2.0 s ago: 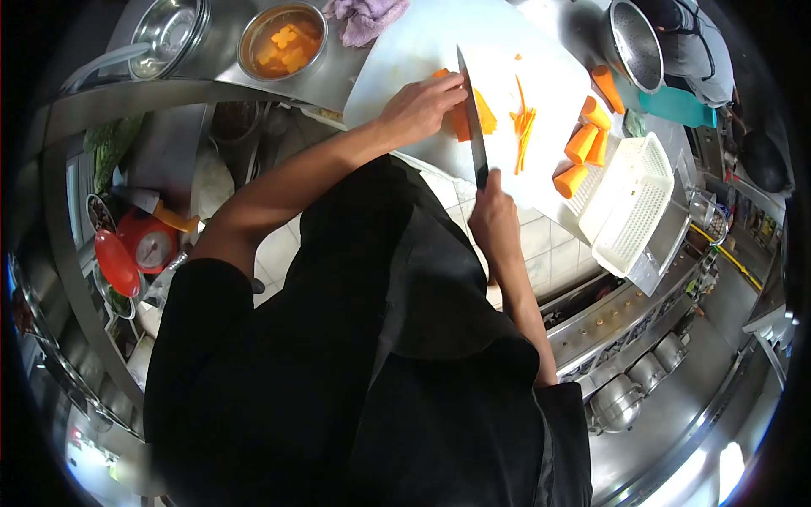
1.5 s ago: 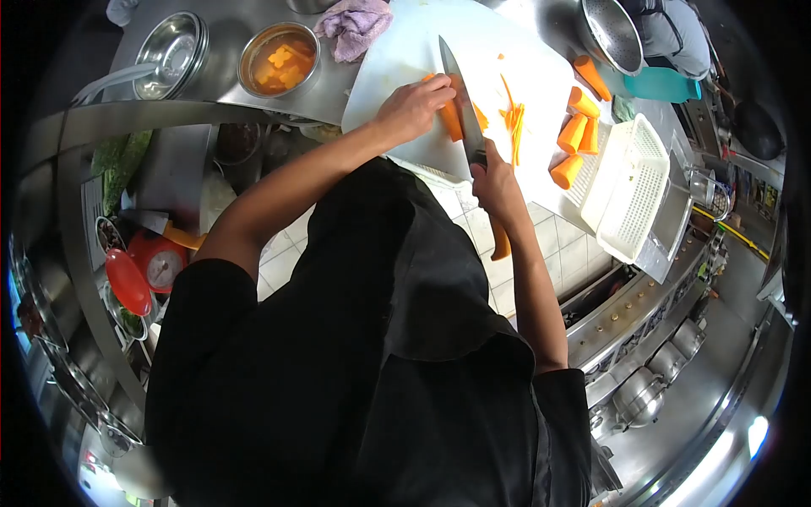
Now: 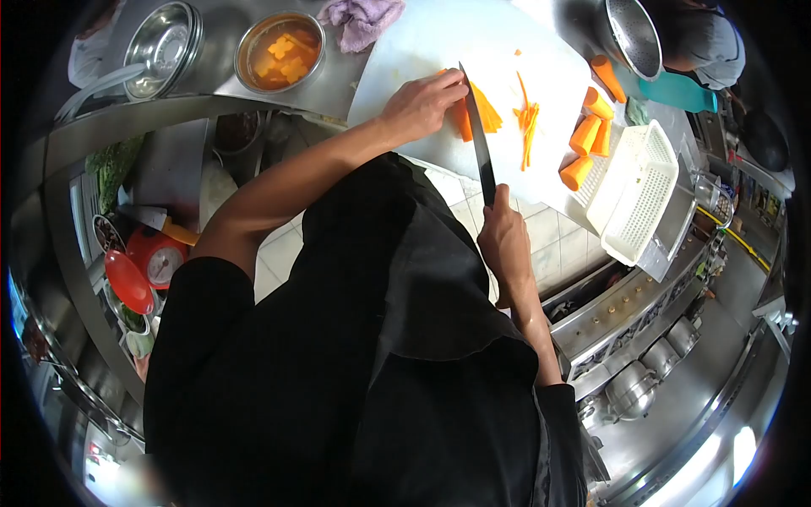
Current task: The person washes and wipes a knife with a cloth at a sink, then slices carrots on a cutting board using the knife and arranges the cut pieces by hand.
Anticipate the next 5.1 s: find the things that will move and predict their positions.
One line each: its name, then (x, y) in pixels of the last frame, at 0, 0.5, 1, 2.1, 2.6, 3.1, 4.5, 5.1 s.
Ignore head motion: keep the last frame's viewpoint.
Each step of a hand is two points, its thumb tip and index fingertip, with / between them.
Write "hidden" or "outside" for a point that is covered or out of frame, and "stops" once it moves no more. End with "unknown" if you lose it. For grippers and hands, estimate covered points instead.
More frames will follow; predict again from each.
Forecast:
large knife with orange handle: (485, 170) (488, 132) (478, 155) (476, 149) (475, 142) (473, 129) (468, 126) (464, 120)
left hand: (450, 101)/(464, 93) (445, 93)/(459, 88) (444, 92)/(455, 90) (445, 93)/(456, 87) (436, 89)/(456, 81) (435, 89)/(455, 78) (436, 87)/(448, 81) (434, 86)/(446, 82)
right hand: (486, 207)/(494, 191) (483, 170)/(494, 153) (477, 192)/(488, 176) (478, 182)/(483, 166) (482, 182)/(483, 164) (474, 166)/(485, 149) (470, 160)/(481, 146) (462, 154)/(472, 141)

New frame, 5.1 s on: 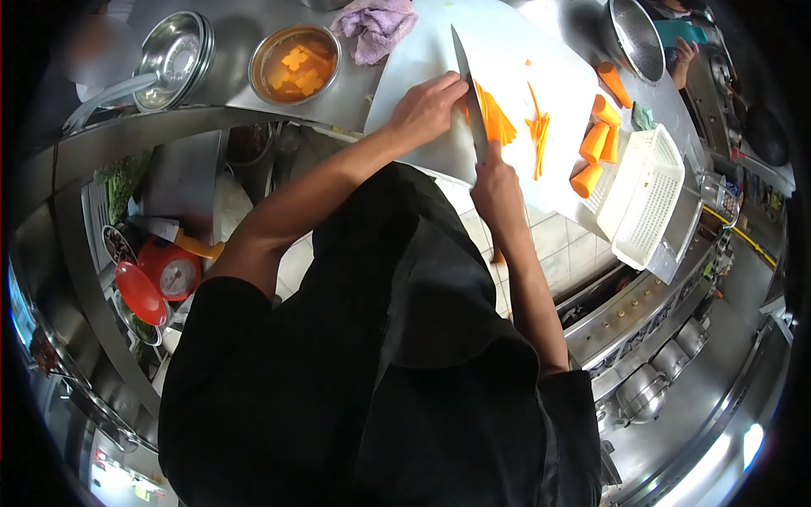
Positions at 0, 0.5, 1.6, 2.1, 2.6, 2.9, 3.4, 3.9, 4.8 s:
large knife with orange handle: (479, 132) (476, 127) (517, 126) (578, 163) (602, 217) (584, 208) (529, 177) (541, 177) (548, 185)
carrot piece cut into slices and strips: (489, 117) (489, 114) (475, 114) (475, 114) (475, 114) (475, 114) (483, 119) (480, 107) (468, 109)
small carrot end scrap: hidden hidden (446, 96) (528, 33) (561, 82) (577, 110) stops
left hand: (449, 99)/(461, 94) (448, 97)/(460, 92) (437, 101)/(442, 99) (525, 37)/(527, 34) (574, 108)/(574, 106) (531, 81)/(543, 71) (482, 156)/(511, 108) (503, 147)/(510, 138) (495, 150)/(514, 138)
right hand: (478, 166)/(488, 153) (477, 158)/(487, 146) (520, 158)/(522, 141) (570, 198)/(585, 187) (586, 242)/(601, 238) (571, 240)/(581, 230) (530, 201)/(536, 190) (537, 202)/(540, 196) (544, 210)/(549, 199)

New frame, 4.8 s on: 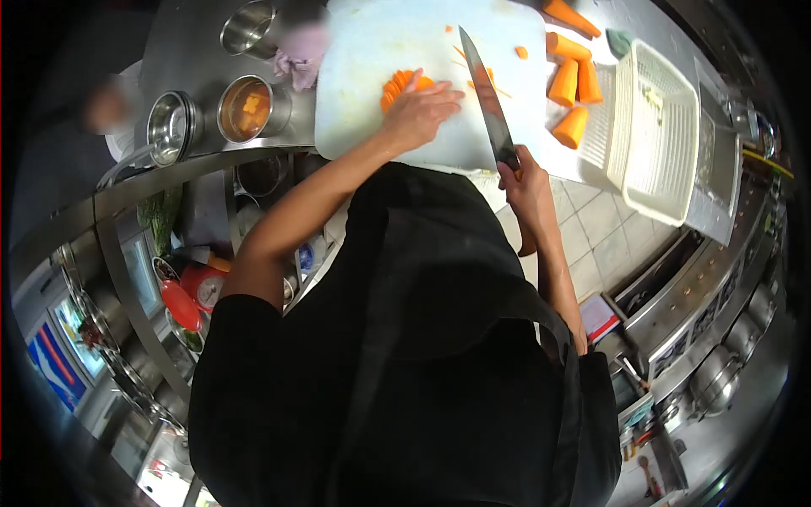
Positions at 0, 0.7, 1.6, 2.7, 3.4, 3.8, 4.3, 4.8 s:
large knife with orange handle: (501, 137) (488, 130) (471, 126) (459, 116) (458, 120) (441, 102) (451, 123) (444, 113)
carrot piece cut into slices and strips: (409, 91) (428, 93) (426, 93) stops
left hand: (443, 120)/(458, 103) (434, 113)/(445, 85) (427, 109)/(439, 100) (423, 108)/(433, 98) (422, 103)/(426, 98) (419, 102)/(425, 95) (411, 105)/(418, 95) (401, 104)/(416, 94)
right hand: (503, 164)/(510, 151) (494, 158)/(498, 144) (485, 147)/(488, 140) (475, 143)/(476, 135) (470, 145)/(472, 135) (457, 129)/(459, 119) (467, 151)/(470, 139) (458, 139)/(460, 128)

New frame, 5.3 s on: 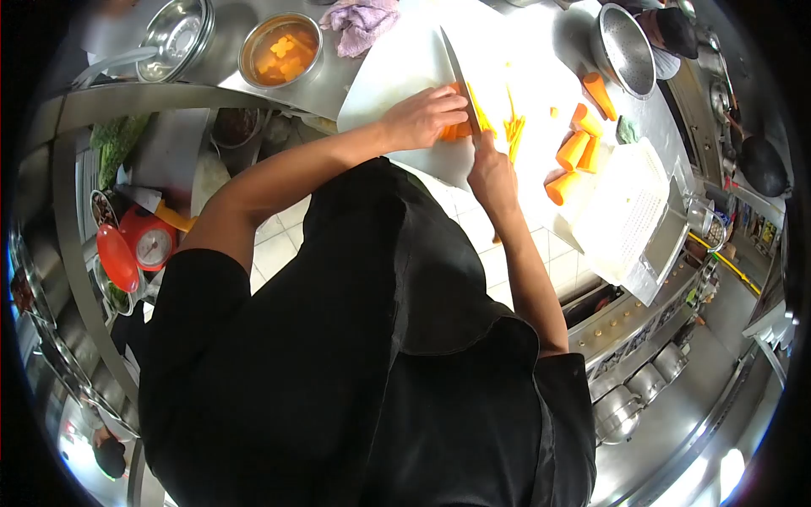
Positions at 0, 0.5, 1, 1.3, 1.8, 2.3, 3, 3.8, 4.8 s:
large knife with orange handle: (474, 124) (479, 150) (467, 125) (484, 130) (467, 130) (473, 140) (469, 128) (472, 143) (462, 132)
left hand: (450, 122)/(462, 117) (450, 123)/(467, 117) (448, 123)/(465, 117) (435, 112)/(455, 107) (436, 119)/(454, 113) (433, 120)/(453, 114) (429, 115)/(449, 105) (430, 117)/(447, 108) (428, 118)/(443, 111)
right hand: (479, 159)/(486, 147) (485, 177)/(489, 165) (473, 160)/(480, 147) (482, 163)/(491, 151) (475, 165)/(479, 155) (478, 171)/(480, 156) (470, 156)/(480, 142) (476, 173)/(483, 160) (467, 165)/(470, 150)

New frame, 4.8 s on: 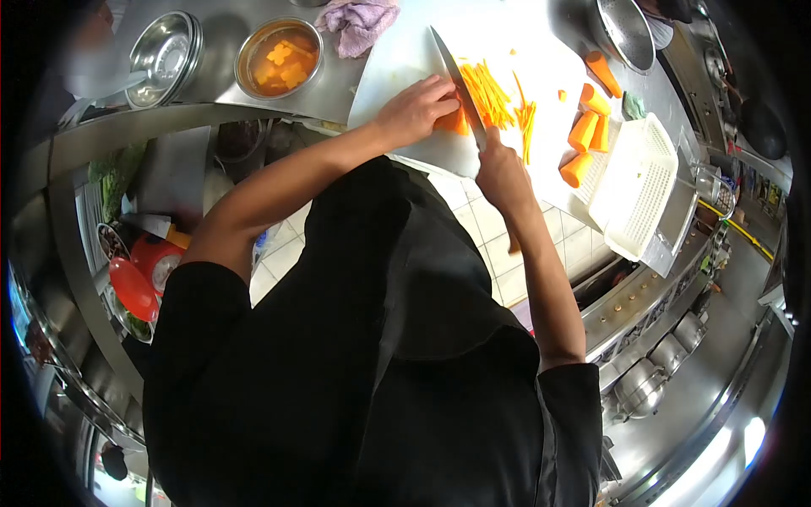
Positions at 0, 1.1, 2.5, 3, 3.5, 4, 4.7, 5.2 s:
large knife with orange handle: (476, 124) (465, 116) (454, 110) (453, 127) (451, 112) (473, 118) (453, 132) (446, 121)
left hand: (440, 113)/(455, 105) (440, 110)/(449, 100) (429, 101)/(438, 95) (429, 95)/(437, 92) (430, 93)/(436, 92) (408, 106)/(425, 103) (416, 115)/(428, 113) (419, 114)/(428, 111)
right hand: (485, 157)/(487, 142) (473, 151)/(477, 137) (457, 151)/(467, 140) (452, 153)/(460, 145) (447, 142)/(457, 133) (461, 143)/(473, 133) (454, 162)/(462, 154) (450, 157)/(454, 145)

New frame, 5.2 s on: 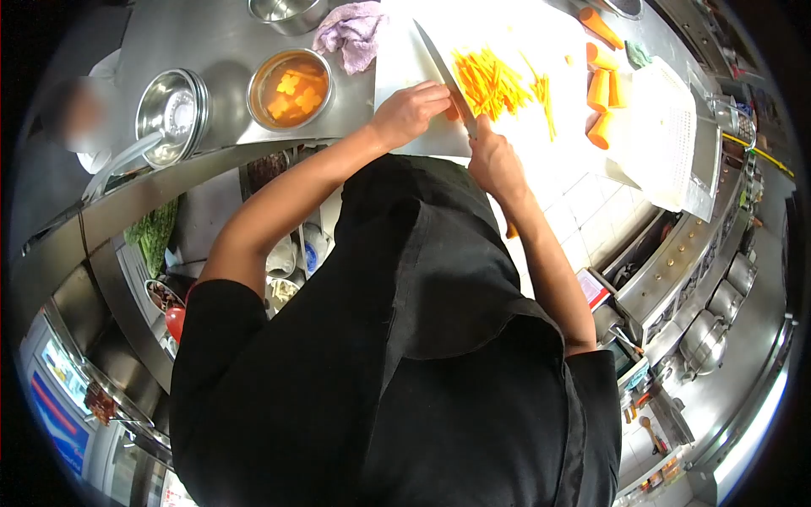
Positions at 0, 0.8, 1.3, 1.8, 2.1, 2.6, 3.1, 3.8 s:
large knife with orange handle: (466, 112) (459, 115) (464, 124) (457, 110) (465, 111) (589, 125) (590, 107) (602, 129)
carrot piece cut into slices and strips: (482, 86) (481, 88) (483, 87) (486, 87) (489, 85) (493, 78) (566, 80) (556, 85)
left hand: (438, 111)/(446, 107) (437, 108)/(445, 106) (430, 105)/(440, 99) (433, 104)/(441, 100) (444, 102)/(449, 98) (490, 76)/(457, 50) (598, 156)/(592, 100) (567, 127)/(581, 104)
right hand: (479, 146)/(480, 134) (469, 148)/(474, 137) (467, 147)/(474, 138) (460, 140)/(468, 129) (472, 131)/(479, 116) (589, 147)/(587, 142) (594, 133)/(583, 112) (611, 163)/(620, 152)

